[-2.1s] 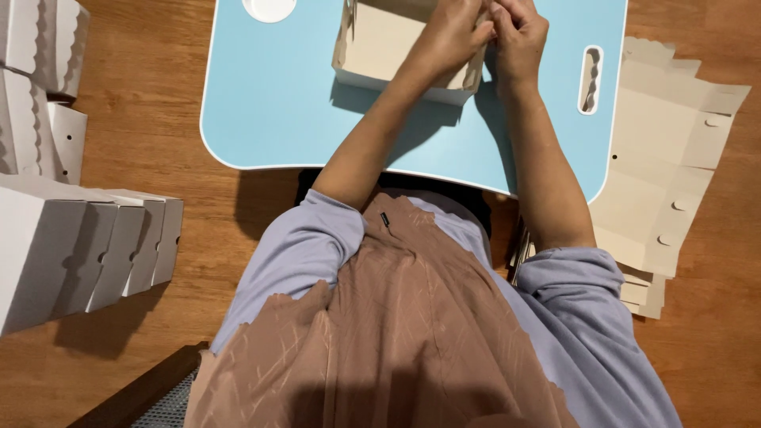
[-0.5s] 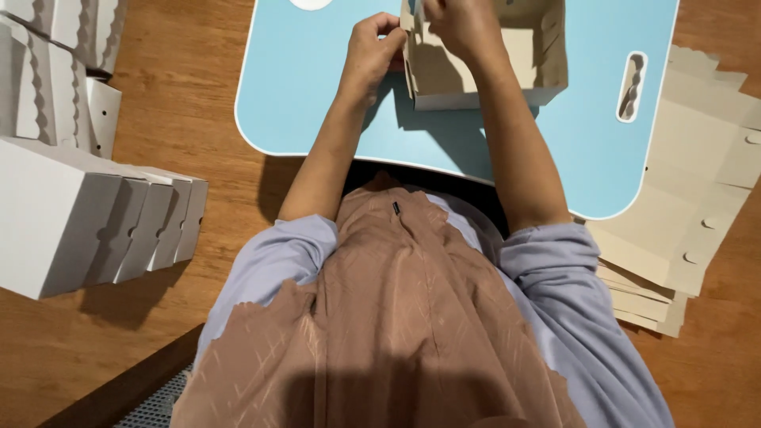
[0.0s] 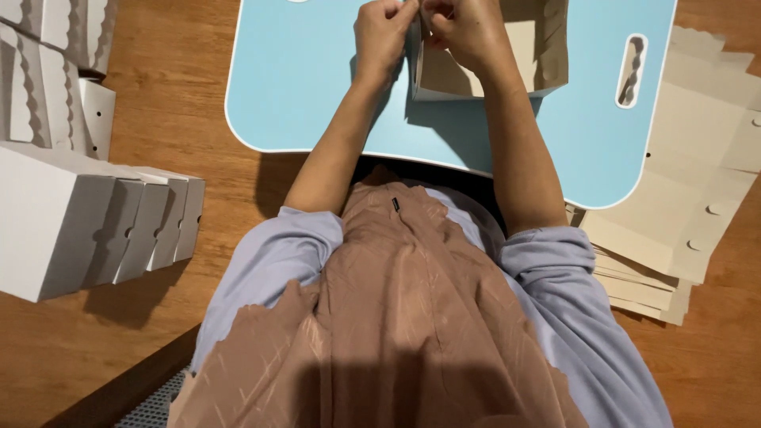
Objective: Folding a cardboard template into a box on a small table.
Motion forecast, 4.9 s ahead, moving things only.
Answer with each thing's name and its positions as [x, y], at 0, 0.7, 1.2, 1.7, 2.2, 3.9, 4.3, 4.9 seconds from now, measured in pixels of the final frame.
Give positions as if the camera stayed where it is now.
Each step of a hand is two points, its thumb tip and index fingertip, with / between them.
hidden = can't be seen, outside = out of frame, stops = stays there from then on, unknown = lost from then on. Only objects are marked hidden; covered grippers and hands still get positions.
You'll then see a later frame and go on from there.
white cardboard box: [491, 43] [499, 41] [499, 39] [493, 40] [497, 43] hidden [462, 19] [427, 8]
left hand: [414, 5]/[396, 32] [416, 4]/[397, 28] outside/[417, 24] [418, 13]/[410, 28] outside/[408, 28] unknown
right hand: [442, 28]/[440, 28] [459, 23]/[474, 20] [456, 24]/[468, 24] [451, 24]/[461, 21] [436, 22]/[443, 24] unknown

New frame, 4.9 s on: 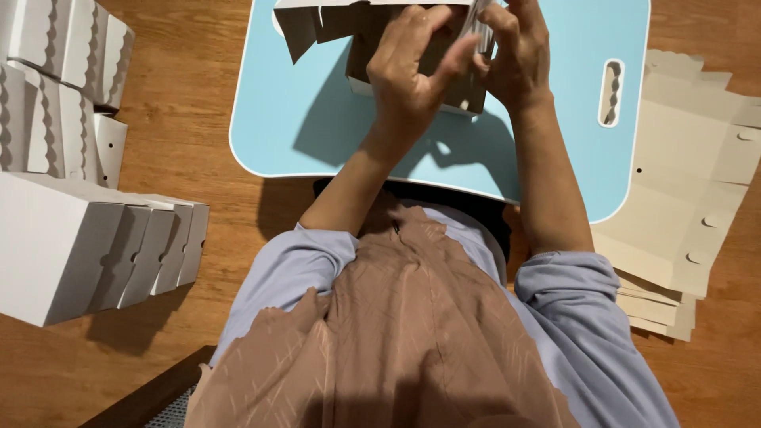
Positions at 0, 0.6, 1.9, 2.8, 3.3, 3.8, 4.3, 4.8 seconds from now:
white cardboard box: [410, 45] [398, 51] [403, 29] [402, 36] [394, 37] [394, 40] [427, 40] [464, 49]
left hand: [476, 36]/[459, 17] [448, 18]/[449, 13] [481, 9]/[480, 7] [473, 14]/[471, 21] [472, 16]/[464, 11] [469, 28]/[468, 6] [455, 41]/[476, 13] [439, 60]/[384, 0]
right hand: [487, 40]/[492, 18] [492, 15]/[504, 21] [496, 5]/[493, 0] [493, 3]/[489, 3] [485, 8]/[492, 6] [484, 19]/[484, 14] outside/[529, 1] outside

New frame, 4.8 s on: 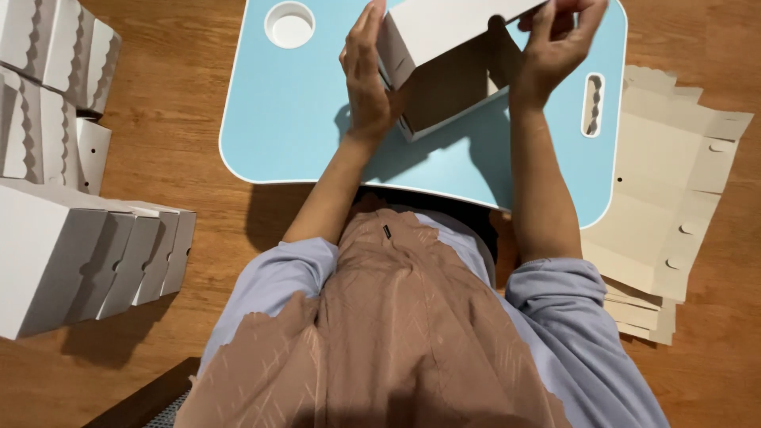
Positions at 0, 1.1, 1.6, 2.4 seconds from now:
white cardboard box: [452, 59] [450, 53] [467, 56] [468, 55]
left hand: [428, 70]/[374, 11] [413, 64]/[414, 72] [411, 66]/[414, 53] [420, 47]/[412, 51]
right hand: [549, 3]/[555, 8] [483, 57]/[486, 78] [437, 53]/[446, 50] [443, 69]/[434, 72]

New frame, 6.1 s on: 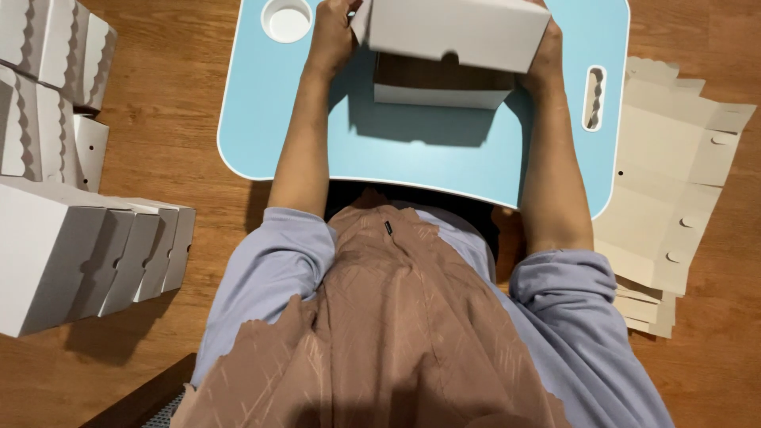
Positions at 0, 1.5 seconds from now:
white cardboard box: [447, 50] [435, 63]
left hand: [373, 7]/[382, 4] [372, 18]/outside
right hand: [514, 17]/[511, 1] [532, 25]/outside

